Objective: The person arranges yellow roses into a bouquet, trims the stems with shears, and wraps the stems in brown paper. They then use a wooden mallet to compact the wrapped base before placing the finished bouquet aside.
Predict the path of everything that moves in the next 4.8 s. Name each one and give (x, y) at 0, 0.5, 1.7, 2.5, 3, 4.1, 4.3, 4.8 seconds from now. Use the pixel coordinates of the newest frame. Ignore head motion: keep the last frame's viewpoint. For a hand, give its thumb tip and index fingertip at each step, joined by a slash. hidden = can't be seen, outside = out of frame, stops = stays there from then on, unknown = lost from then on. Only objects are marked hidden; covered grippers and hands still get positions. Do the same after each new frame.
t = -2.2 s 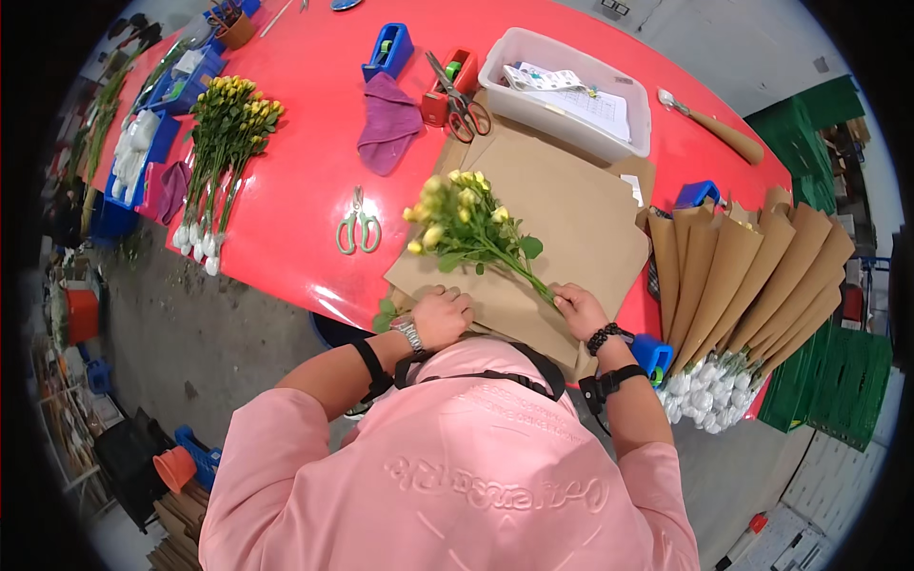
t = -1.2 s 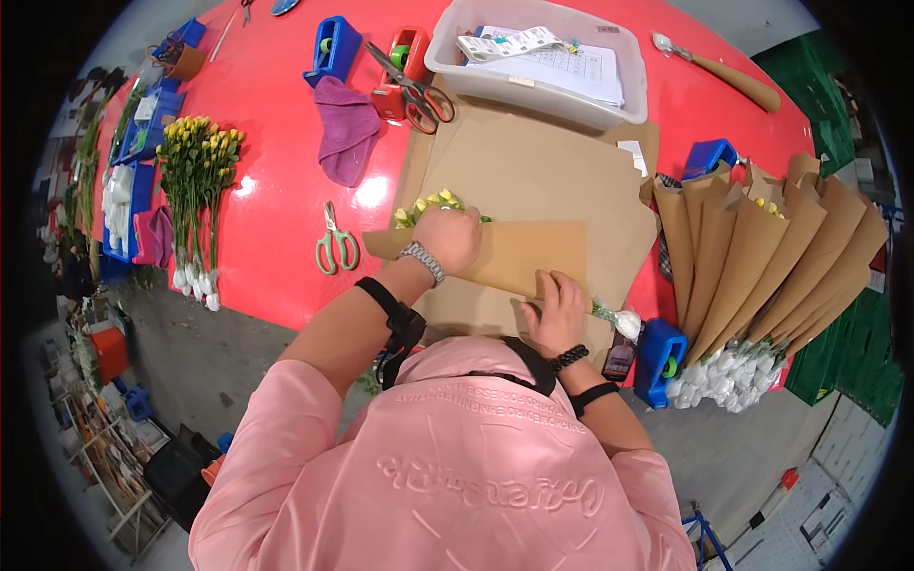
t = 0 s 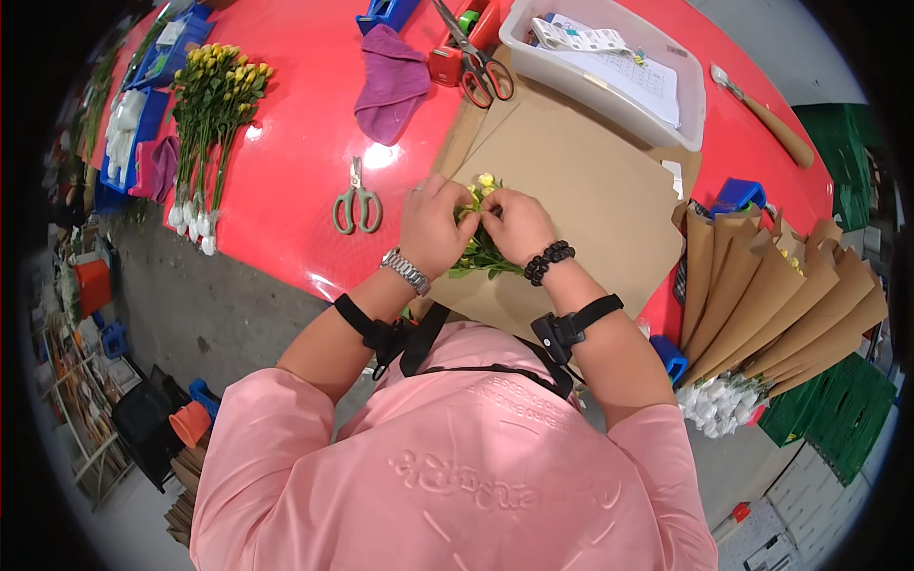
yellow rose bouquet: (480, 246) (481, 247) (474, 241) (513, 247) (550, 245) (539, 256) (547, 253) (539, 268)
brown wrapping paper sheet: (550, 236) (550, 236) (550, 236) (547, 269) (548, 245) (544, 252) (548, 251) (538, 268)
left hand: (471, 215)/(465, 199) (474, 215)/(465, 204) (372, 281)/(363, 273) (485, 279)/(483, 267) (506, 183)/(491, 178) (508, 275)/(528, 230) (516, 264)/(534, 226) (517, 283)/(527, 249)
right hand: (486, 214)/(489, 213) (487, 216)/(490, 215) (483, 217)/(488, 212) (593, 342)/(599, 318) (587, 289)/(615, 277) (537, 280)/(568, 259) (539, 279)/(578, 257) (546, 275)/(568, 273)

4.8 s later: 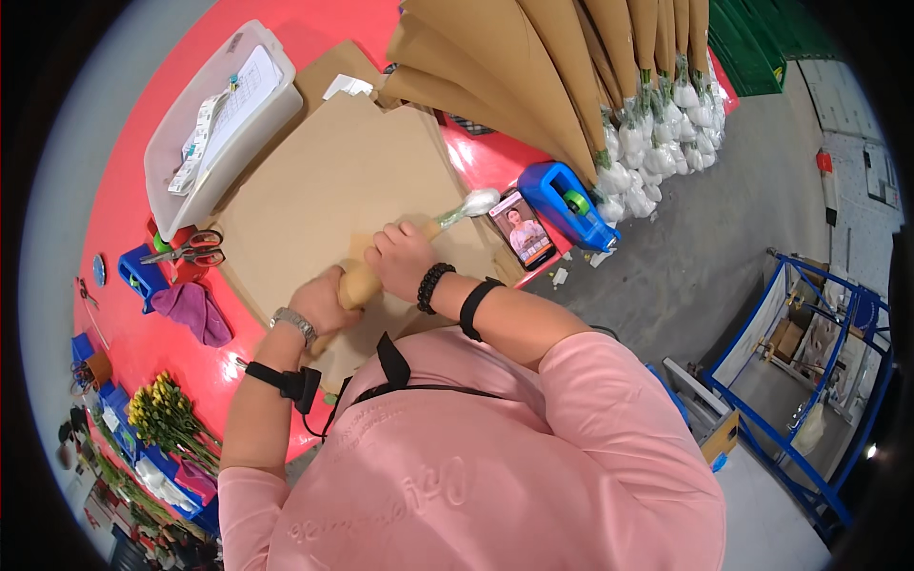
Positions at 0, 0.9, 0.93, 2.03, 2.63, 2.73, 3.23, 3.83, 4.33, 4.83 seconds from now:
yellow rose bouquet: (360, 283) (332, 267) (332, 267) (336, 273) (343, 281) (343, 292) (368, 344) (459, 362) (495, 370) (516, 397)
brown wrapping paper sheet: (360, 283) (319, 275) (318, 275) (319, 284) (327, 291) (327, 302) (366, 347) (454, 366) (485, 372) (502, 385)
left hand: (358, 314)/(340, 283) (364, 264)/(335, 244) (364, 264)/(335, 244) (366, 262)/(335, 226) (372, 269)/(360, 247) (369, 282)/(357, 261) (377, 373)/(352, 357) (476, 396)/(441, 385) (508, 400)/(477, 393) (521, 421)/(492, 403)
right hand: (375, 275)/(379, 256) (363, 219)/(362, 196) (364, 220)/(364, 198) (386, 202)/(392, 194) (432, 254)/(427, 250) (490, 242)/(485, 236) (516, 226)/(510, 217) (579, 205)/(581, 195) (574, 263)/(583, 269) (529, 412)/(553, 391)

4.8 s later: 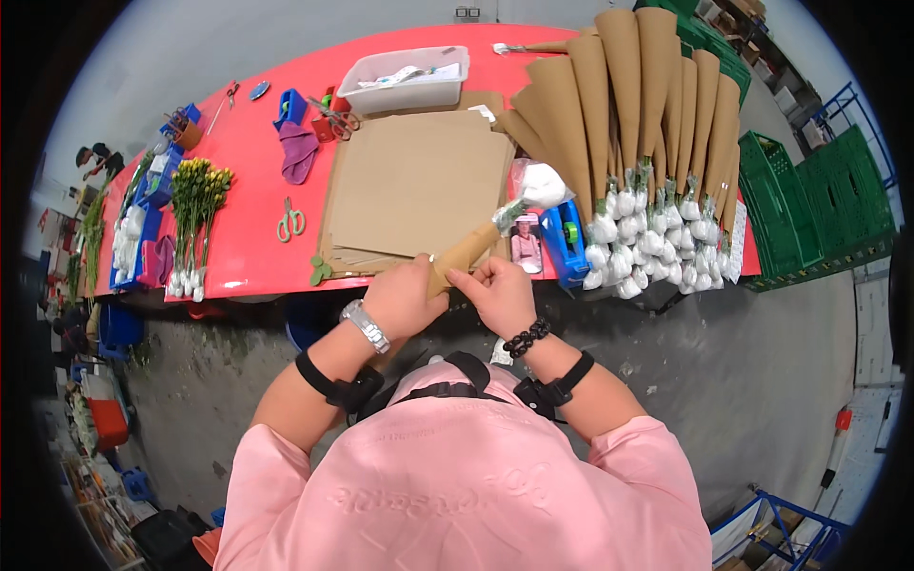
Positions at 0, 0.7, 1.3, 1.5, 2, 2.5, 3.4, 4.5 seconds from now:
yellow rose bouquet: (450, 266) (378, 318) (515, 178) (580, 111) (661, 78) (721, 102) (694, 90) (717, 150)
brown wrapping paper sheet: (446, 268) (359, 310) (519, 188) (574, 113) (651, 72) (717, 93) (686, 81) (719, 143)
left hand: (437, 304)/(429, 272) (457, 344)/(483, 298) (588, 294)/(590, 259) (622, 198)/(616, 178) (681, 121)/(661, 103) (631, 207)/(623, 178) (644, 206)/(624, 167) (400, 463)/(402, 465)
right hand: (451, 276)/(478, 289) (483, 356)/(498, 342) (572, 298)/(583, 284) (604, 269)/(609, 250) (648, 179)/(644, 163) (706, 197)/(678, 198) (693, 193)/(674, 208) (691, 187)/(715, 179)

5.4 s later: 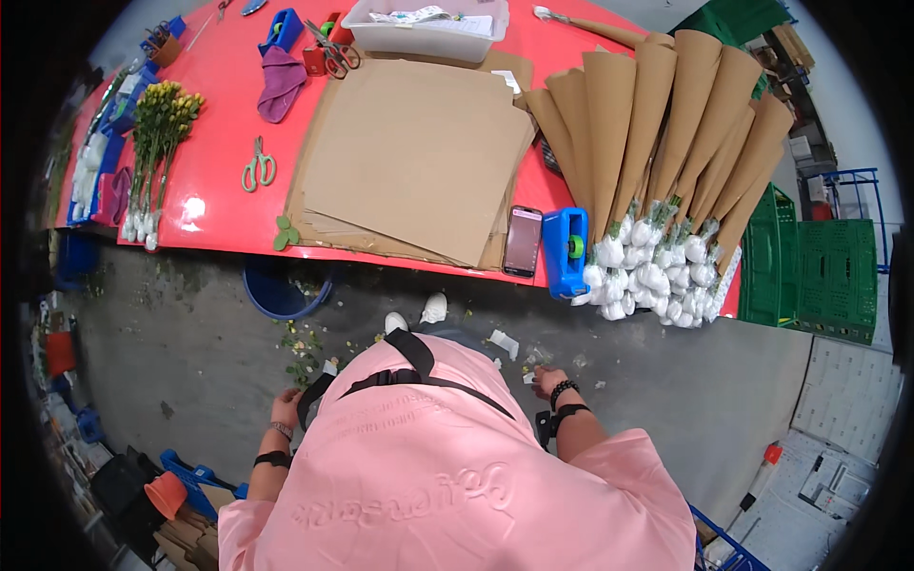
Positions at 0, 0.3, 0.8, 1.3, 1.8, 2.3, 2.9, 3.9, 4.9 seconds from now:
yellow rose bouquet: hidden hidden hidden (142, 149) (131, 147) (128, 131) (91, 152) (141, 345) hidden
left hand: (297, 389)/(299, 387) (286, 401)/(288, 403) (289, 410)/(291, 412) (224, 318)/(223, 322) (149, 189)/(145, 191) (139, 171)/(134, 171) (150, 188)/(160, 178) (277, 444)/(281, 414) (119, 332)/(135, 320)
right hand: (531, 366)/(531, 368) (509, 330)/(511, 331) (515, 350)/(514, 357) (513, 350)/(514, 344) (499, 385)/(501, 385) (464, 405)/(474, 402) (339, 270)/(355, 250) (339, 466)/(341, 440) (317, 325)/(325, 301)

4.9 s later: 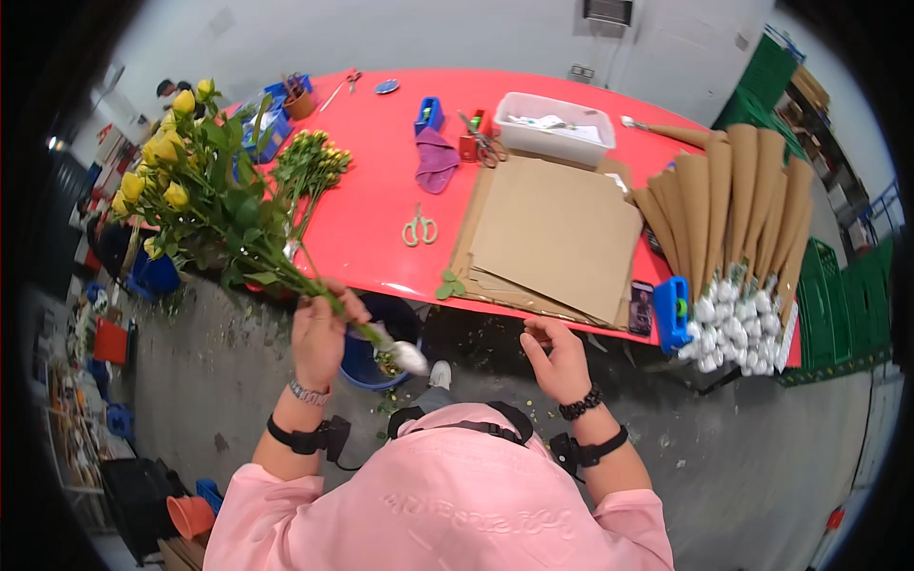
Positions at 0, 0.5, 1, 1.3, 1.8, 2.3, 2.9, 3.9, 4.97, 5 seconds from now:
yellow rose bouquet: (236, 221) (255, 198) (233, 198) (239, 187) (241, 199) (224, 235) (233, 272) (221, 348) (205, 293) (207, 292)
green-handled shears: (418, 227) (416, 228) (357, 235) (271, 231) (262, 239) (251, 275) (298, 309) (327, 360) hidden hidden
left hand: (318, 294)/(342, 291) (270, 310)/(291, 322) (261, 290)/(279, 302) (270, 283)/(287, 293) (270, 296)/(285, 305) (263, 320)/(278, 328) (278, 365)/(294, 373) (278, 425)/(299, 432) (250, 375)/(256, 379) (252, 374)/(258, 379)
right hand: (523, 338)/(529, 321) (423, 240)/(432, 243) (372, 248)/(375, 242) (289, 243)/(287, 263) (276, 242)/(279, 276) (266, 292)/(280, 307) (302, 326)/(322, 325) (341, 358)/(344, 373) (493, 386)/(517, 381) (503, 392)/(529, 388)

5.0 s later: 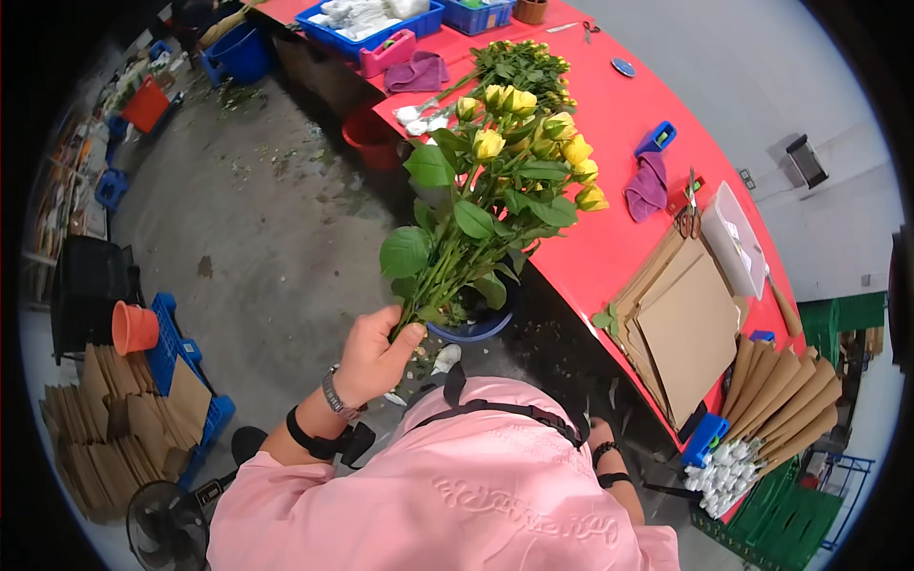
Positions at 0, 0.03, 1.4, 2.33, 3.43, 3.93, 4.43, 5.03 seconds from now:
yellow rose bouquet: (486, 207) (488, 207) (579, 264) (615, 282) (596, 270) (628, 295) (635, 324) (604, 313)
left hand: (420, 327)/(417, 329) (422, 327)/(421, 331) (497, 387)/(497, 390) (494, 389)/(487, 371) (491, 389)/(481, 375) (485, 387)/(484, 368) (500, 396)/(500, 377) (467, 379)/(464, 361)
right hand: (575, 417)/(587, 419) (575, 423)/(588, 428) (577, 445)/(580, 457) (579, 441)/(584, 453) (582, 439)/(585, 452) (581, 439)/(585, 450) stops

